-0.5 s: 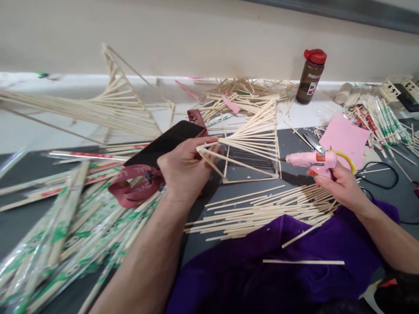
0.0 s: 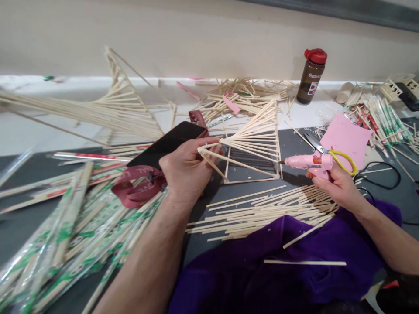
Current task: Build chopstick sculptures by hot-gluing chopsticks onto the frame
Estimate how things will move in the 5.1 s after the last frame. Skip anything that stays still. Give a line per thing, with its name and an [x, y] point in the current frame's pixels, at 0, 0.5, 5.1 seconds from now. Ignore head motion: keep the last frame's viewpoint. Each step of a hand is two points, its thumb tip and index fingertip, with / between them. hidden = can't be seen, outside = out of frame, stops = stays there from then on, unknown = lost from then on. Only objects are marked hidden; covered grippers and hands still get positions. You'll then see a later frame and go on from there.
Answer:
pink hot glue gun: [316, 163] [316, 162] [364, 147]
right hand: [314, 179]/[310, 167] [313, 179]/[309, 164] [327, 167]/[320, 163]

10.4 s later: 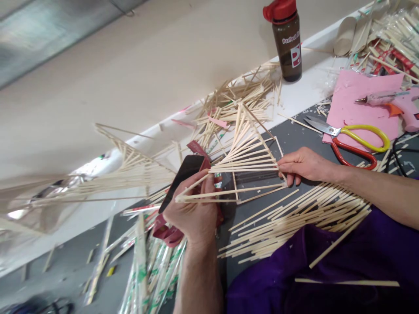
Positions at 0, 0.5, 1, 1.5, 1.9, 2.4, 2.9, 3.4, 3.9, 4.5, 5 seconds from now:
left hand: [212, 173]/[208, 170] [211, 175]/[208, 172] [210, 177]/[206, 174] [210, 176]/[204, 174] [206, 179]/[201, 175] [207, 178]/[200, 177] [210, 174]/[203, 173] [210, 173]/[204, 172] [208, 175]/[202, 175] [209, 173]/[203, 171] [210, 172]/[204, 170]

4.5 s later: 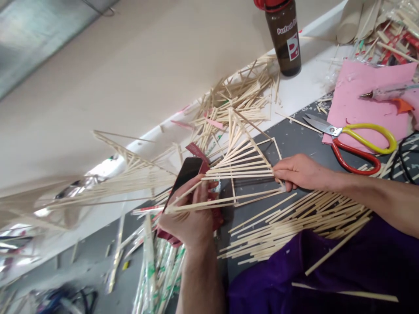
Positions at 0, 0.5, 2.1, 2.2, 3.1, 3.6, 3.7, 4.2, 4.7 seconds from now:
pink hot glue gun: [401, 96] [401, 96] [418, 98] [418, 98] [320, 145] [322, 157] [321, 157] [319, 155] [317, 157]
twisted chopstick sculpture: [238, 162] [239, 162] [245, 157] [244, 158] [241, 157] [237, 164] [237, 163] [237, 163] [234, 165]
left hand: [205, 179]/[201, 175] [206, 177]/[201, 174] [209, 174]/[207, 166] [213, 173]/[210, 166] [206, 175]/[209, 167] [205, 178]/[207, 170] [205, 177]/[206, 169] [205, 177]/[206, 169] [202, 179]/[204, 170]
right hand: [274, 175]/[281, 186] [275, 179]/[283, 187] [410, 116]/outside [414, 112]/outside [334, 173]/[323, 165] [334, 175]/[325, 169] [332, 175]/[324, 169] [329, 174]/[325, 172] [326, 175]/[331, 181]

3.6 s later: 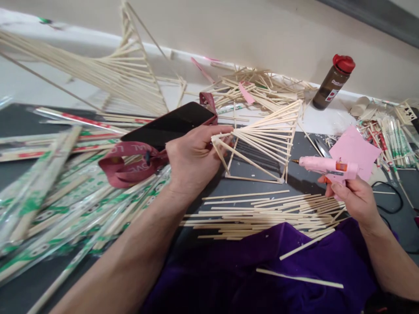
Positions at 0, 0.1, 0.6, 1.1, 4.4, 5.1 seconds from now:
pink hot glue gun: [333, 169] [332, 169] [329, 168] [327, 168] [379, 163] [379, 163]
right hand: [332, 185]/[325, 180] [330, 185]/[324, 180] [328, 184]/[323, 183] [326, 184]/[325, 190] [287, 162]/[278, 154] [285, 157]/[277, 155]

